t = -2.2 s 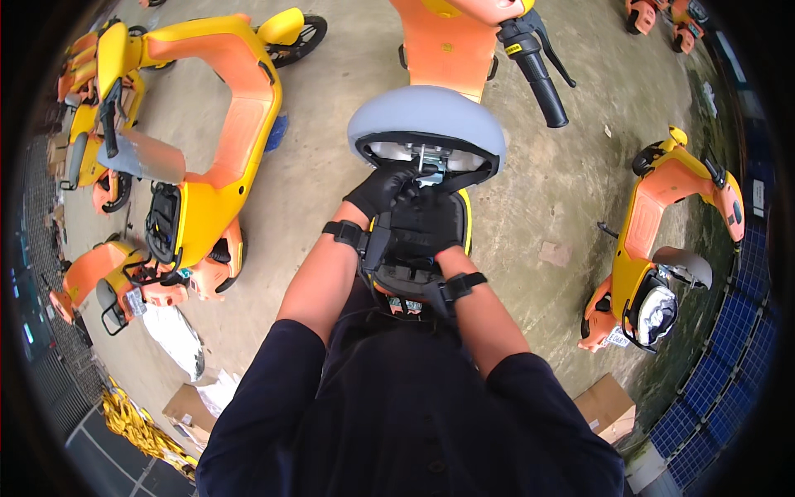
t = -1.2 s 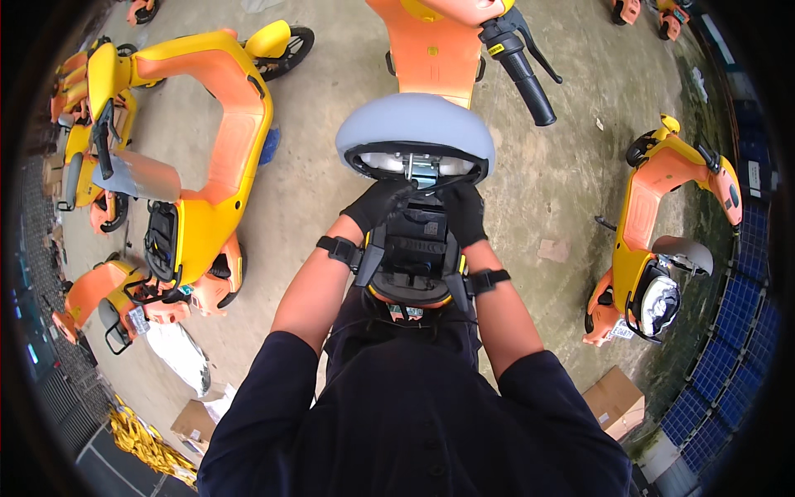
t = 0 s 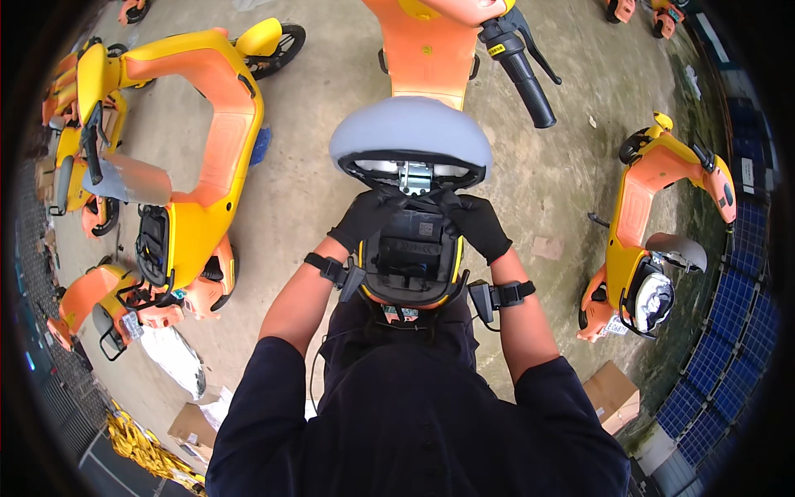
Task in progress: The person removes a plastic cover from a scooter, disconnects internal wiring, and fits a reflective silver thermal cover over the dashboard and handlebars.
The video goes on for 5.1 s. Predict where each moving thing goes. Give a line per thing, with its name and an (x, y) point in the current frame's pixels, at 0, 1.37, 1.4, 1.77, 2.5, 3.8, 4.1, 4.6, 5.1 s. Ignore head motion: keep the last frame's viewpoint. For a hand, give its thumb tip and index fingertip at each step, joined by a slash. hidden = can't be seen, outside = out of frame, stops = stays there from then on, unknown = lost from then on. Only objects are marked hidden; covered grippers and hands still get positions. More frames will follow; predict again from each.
left hand: (399, 202)/(401, 198) (410, 196)/(418, 190) (410, 195)/(417, 188) (372, 199)/(374, 192) (405, 219)/(413, 217) (408, 206)/(418, 210) (400, 193)/(412, 197) (417, 188)/(420, 195) (417, 194)/(426, 198)
right hand: (447, 208)/(441, 210) (431, 201)/(428, 193) (430, 201)/(428, 191) (500, 195)/(490, 190) (529, 198)/(525, 189) (422, 222)/(417, 206) (423, 207)/(418, 201) (429, 205)/(429, 201) (439, 204)/(436, 198)

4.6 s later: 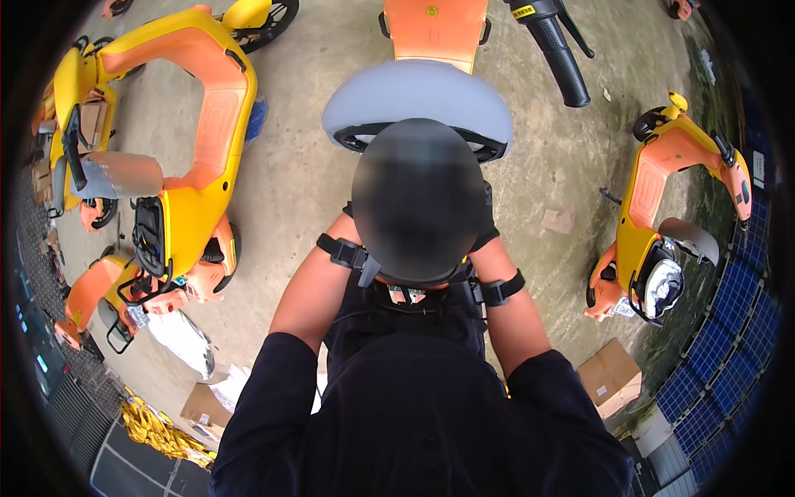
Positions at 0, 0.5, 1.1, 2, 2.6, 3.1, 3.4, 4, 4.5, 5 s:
left hand: (423, 164)/(426, 171) (423, 171)/(432, 174) (436, 176)/(427, 180) (431, 178)/(433, 174) (437, 179)/(440, 171) (385, 145)/(390, 147) (382, 174)/(383, 160) (365, 163)/(362, 164) (365, 166)/(366, 163) (355, 185)/(359, 178)
right hand: (436, 183)/(435, 178) (447, 182)/(443, 174) (458, 170)/(454, 167) (448, 180)/(451, 181) (478, 169)/(470, 165) (520, 168)/(511, 164) (446, 180)/(445, 177) (459, 186)/(455, 183) (435, 188)/(444, 181) (350, 169)/(349, 161)

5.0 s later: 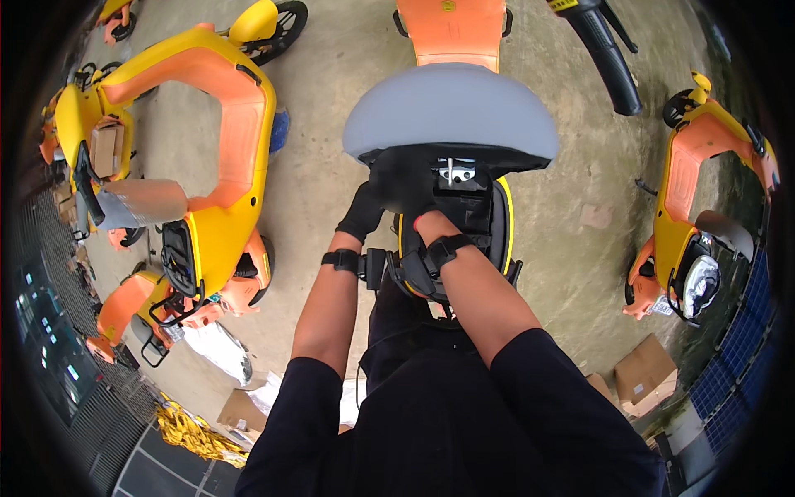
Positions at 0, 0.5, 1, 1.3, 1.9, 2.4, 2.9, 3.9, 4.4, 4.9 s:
scooter seat with gray cover and black tie straps: (451, 116) (459, 113) (450, 122) (446, 202) (457, 103) (457, 104) (470, 104) (462, 109) (461, 110) (469, 109)
left hand: (393, 194)/(398, 186) (383, 156)/(379, 147) (419, 193)/(412, 190) (405, 206)/(403, 186) (457, 217)/(461, 198) (429, 209)/(439, 193) (439, 215)/(446, 206) (474, 189)/(480, 187) (462, 185)/(471, 186) (467, 199)/(474, 187)
right hand: (387, 177)/(386, 168) (434, 206)/(425, 185) (421, 221)/(421, 198) (474, 218)/(481, 198) (534, 140)/(557, 104) (502, 165)/(516, 144) (489, 193)/(493, 192) (503, 224)/(497, 219) (488, 198)/(489, 186) (480, 198)/(478, 188)

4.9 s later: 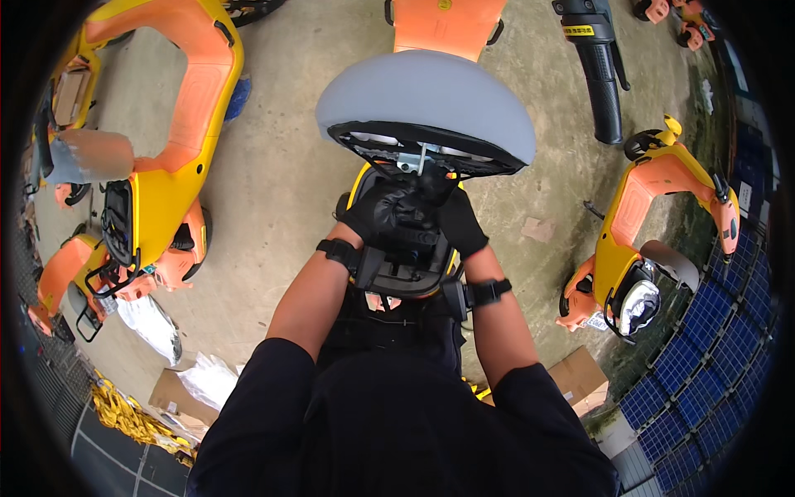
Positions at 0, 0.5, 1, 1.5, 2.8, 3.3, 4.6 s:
scooter seat with gray cover and black tie straps: (426, 104) (422, 108) (420, 111) (408, 119) (414, 110) (420, 112) (419, 100)
left hand: (410, 194)/(418, 182) (379, 176)/(380, 162) (406, 206)/(415, 197) (400, 201)/(409, 197) (394, 178)/(403, 178) (410, 205)/(408, 189) (277, 142)/(279, 121)
right hand: (423, 195)/(422, 184) (477, 180)/(470, 184) (426, 223)/(405, 218) (413, 212)/(414, 206) (394, 218)/(396, 191) (415, 198)/(429, 189) (515, 236)/(512, 227)

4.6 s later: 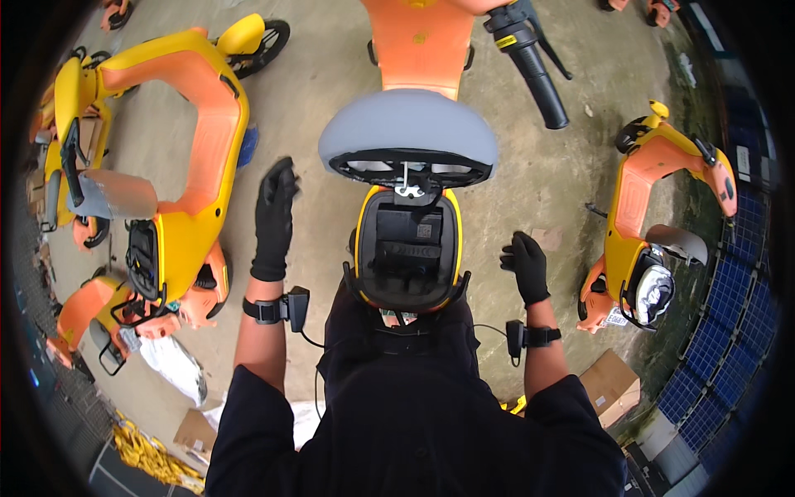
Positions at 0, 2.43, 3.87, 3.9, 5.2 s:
silver reflective seat cover: (653, 293) (653, 293) (659, 307) (661, 306) (675, 323)
left hand: (294, 176)/(294, 159) (475, 287)/(465, 281) (665, 287)/(668, 283) (669, 287)/(672, 283) (687, 300)/(686, 297)
right hand: (516, 243)/(513, 236) (485, 423)/(486, 423) (661, 314)/(665, 305) (660, 313)/(665, 304) (681, 325)/(675, 319)

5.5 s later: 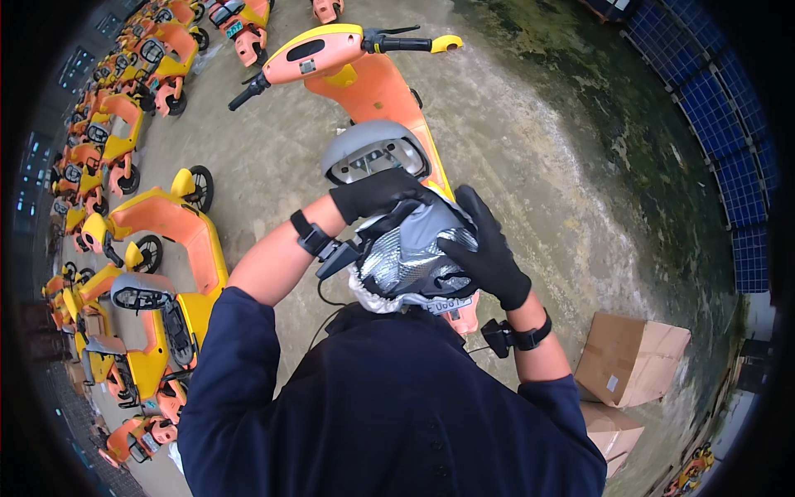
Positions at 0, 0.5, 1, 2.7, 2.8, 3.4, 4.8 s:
silver reflective seat cover: (414, 255) (421, 258) (415, 260) (424, 217) (428, 215) (437, 240) (442, 234)
left hand: (415, 206)/(428, 200) (410, 228)/(409, 187) (374, 228)/(389, 222) (422, 182)/(420, 154) (422, 184)/(413, 145) (391, 188)/(393, 193) (404, 181)/(409, 174)
right hand: (443, 245)/(467, 191) (449, 221)/(451, 212) (459, 218)/(455, 231) (452, 218)/(461, 185) (459, 212)/(468, 182) (487, 222)/(484, 202) (493, 208)/(492, 199)

